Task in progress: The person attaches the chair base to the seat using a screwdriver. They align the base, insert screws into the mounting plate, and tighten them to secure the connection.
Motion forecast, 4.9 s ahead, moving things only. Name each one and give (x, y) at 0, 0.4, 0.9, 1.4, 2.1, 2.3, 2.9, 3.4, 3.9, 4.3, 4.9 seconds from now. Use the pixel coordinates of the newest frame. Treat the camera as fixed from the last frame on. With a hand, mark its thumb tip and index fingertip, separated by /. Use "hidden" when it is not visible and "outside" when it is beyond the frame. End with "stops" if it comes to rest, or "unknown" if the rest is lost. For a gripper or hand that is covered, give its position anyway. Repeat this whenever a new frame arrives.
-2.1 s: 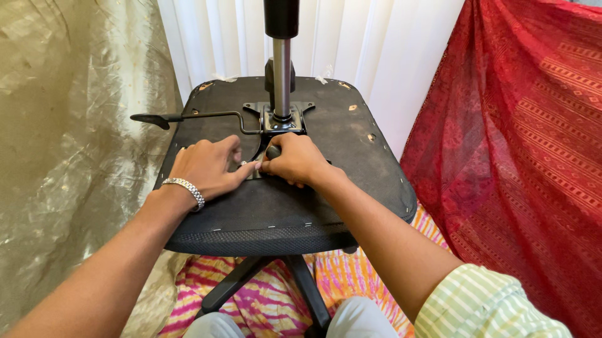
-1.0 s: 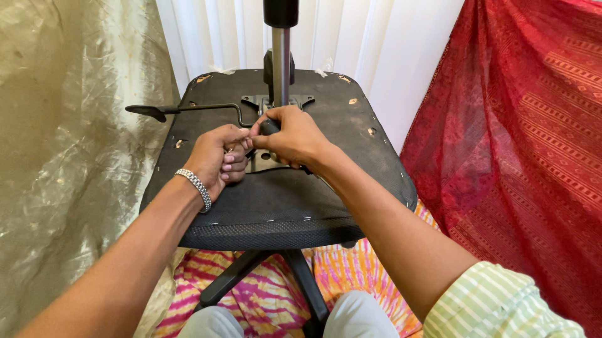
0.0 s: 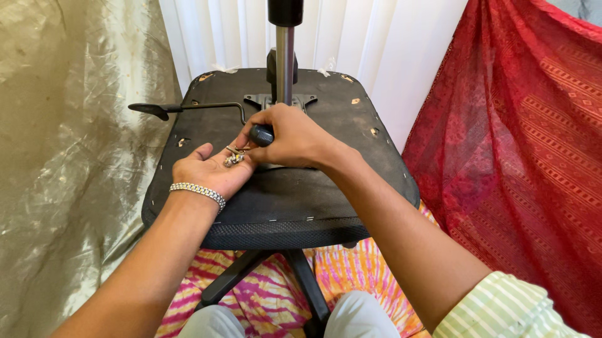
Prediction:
black-handled screwdriver: (264, 137) (258, 144) (302, 157) (303, 168) (301, 170) (300, 170) (256, 95) (247, 91) (244, 93) (246, 94) (240, 94)
silver screw: hidden hidden (237, 134) (249, 156) (248, 163) stops
handful of silver screws: (233, 157) (235, 162) (217, 163) hidden hidden hidden (216, 155) (217, 158) stops
left hand: (212, 144)/(247, 130) (211, 138)/(258, 132) (214, 139)/(231, 135) (245, 159)/(242, 150) (244, 161)/(241, 156) stops
right hand: (251, 160)/(244, 145) (241, 167)/(244, 156) (245, 130)/(245, 135) (253, 151)/(258, 155) (253, 158)/(260, 161) (253, 160)/(263, 161) (239, 61)/(240, 39) (227, 56)/(230, 26) (221, 64)/(224, 27) (219, 68)/(224, 28) (228, 58)/(222, 11)

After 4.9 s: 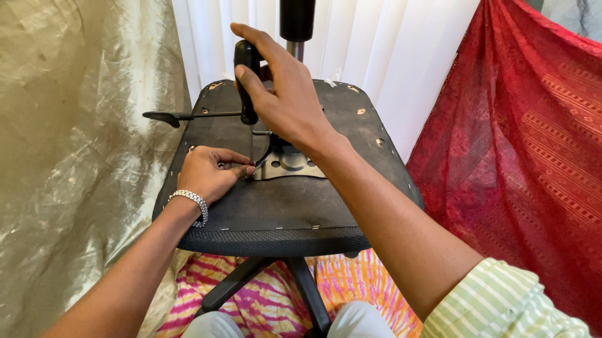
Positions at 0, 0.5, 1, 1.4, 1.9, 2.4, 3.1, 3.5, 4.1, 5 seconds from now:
right hand: (237, 69)/(233, 25) (221, 75)/(225, 35) (233, 78)/(224, 31) (218, 84)/(215, 45) (219, 88)/(214, 37) (220, 91)/(226, 49) (223, 74)/(212, 32) (230, 83)/(228, 35) (252, 68)/(247, 31) (240, 78)/(233, 37)

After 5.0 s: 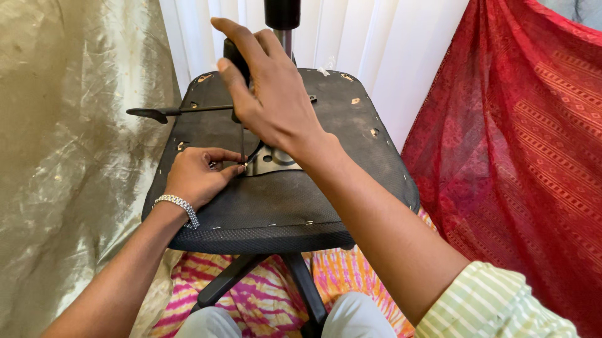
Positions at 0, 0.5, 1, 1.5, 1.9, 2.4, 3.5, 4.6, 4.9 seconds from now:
black-handled screwdriver: (239, 101) (236, 100) (240, 102) (243, 104) (246, 104) (242, 105) (244, 107) (224, 93) (226, 99)
right hand: (227, 67)/(218, 23) (223, 72)/(221, 24) (234, 56)/(221, 21) (235, 71)/(234, 24) (216, 74)/(227, 29) (214, 74)/(219, 29) (231, 76)/(222, 24) (190, 70)/(196, 26) (197, 78)/(191, 33)

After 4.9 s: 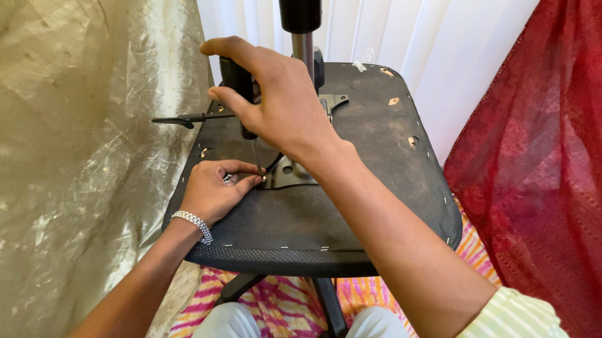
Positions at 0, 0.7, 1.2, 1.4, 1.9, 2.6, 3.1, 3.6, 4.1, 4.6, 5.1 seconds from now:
black-handled screwdriver: (245, 114) (244, 109) (255, 121) (258, 114) (254, 109) (244, 120) (249, 115) (250, 114) (256, 114) (255, 114) (254, 118)
right hand: (216, 93)/(210, 47) (211, 104)/(216, 57) (222, 102)/(225, 53) (239, 81)/(231, 37) (225, 90)/(231, 50) (228, 88)/(215, 43) (230, 91)/(225, 45) (232, 98)/(220, 49) (234, 87)/(230, 46) (226, 95)/(229, 48) (224, 96)/(230, 51)

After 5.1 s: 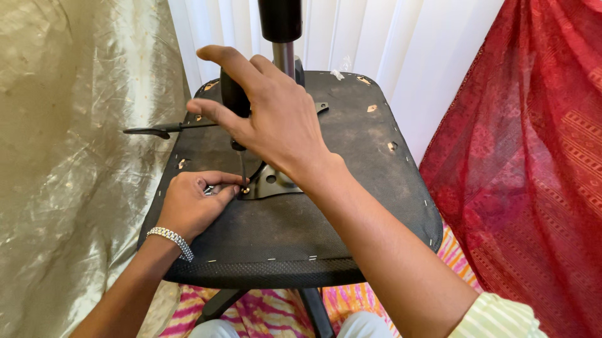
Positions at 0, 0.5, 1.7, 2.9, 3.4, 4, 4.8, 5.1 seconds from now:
black-handled screwdriver: (238, 124) (240, 127) (240, 127) (235, 130) (327, 111) (329, 158) (357, 170) (352, 170)
handful of silver screws: (209, 190) (210, 192) (211, 192) (211, 192) (220, 196) (220, 191) (269, 194) (256, 193)
left hand: (236, 190)/(242, 181) (236, 190)/(240, 183) (237, 190)/(244, 180) (236, 190)/(243, 182) (254, 200)/(244, 179) (254, 199)/(243, 178) (291, 193)/(293, 175) (322, 199)/(324, 164)
right hand: (206, 101)/(211, 55) (202, 106)/(211, 58) (219, 100)/(203, 43) (224, 111)/(196, 57) (305, 115)/(315, 117) (323, 166)/(335, 160) (344, 180)/(344, 175) (341, 182)/(342, 176)

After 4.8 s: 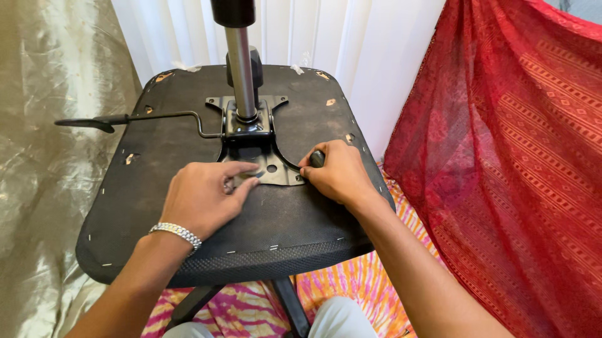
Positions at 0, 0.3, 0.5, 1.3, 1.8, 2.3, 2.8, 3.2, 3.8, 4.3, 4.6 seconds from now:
black-handled screwdriver: (318, 160) (313, 160) (312, 159) (309, 157) (304, 159) (310, 157) (316, 147) (297, 156) (359, 197) (354, 204) (325, 151)
silver screw: hidden hidden hidden hidden hidden hidden hidden (265, 182) (288, 153) (288, 155) (294, 163)
handful of silver screws: (229, 186) (216, 186) (207, 185) (172, 184) (169, 191) (169, 190) (224, 186) (261, 192) (259, 184) (264, 188) (255, 184)
left hand: (252, 184)/(254, 167) (283, 189)/(285, 154) (283, 189)/(285, 166) (195, 183)/(196, 164) (199, 190)/(195, 169) (201, 192)/(195, 173) (214, 150)/(254, 147) (232, 152)/(288, 159) (272, 151)/(282, 149) (281, 157)/(286, 155) (260, 162)/(276, 161)
right hand: (305, 170)/(306, 164) (303, 171)/(304, 166) (303, 171)/(303, 166) (302, 168)/(301, 163) (299, 163)/(304, 160) (302, 168)/(303, 167) (292, 153)/(303, 152) (269, 173)/(276, 164) (299, 153)/(298, 153) (290, 166)/(297, 157) (298, 161)/(300, 151)

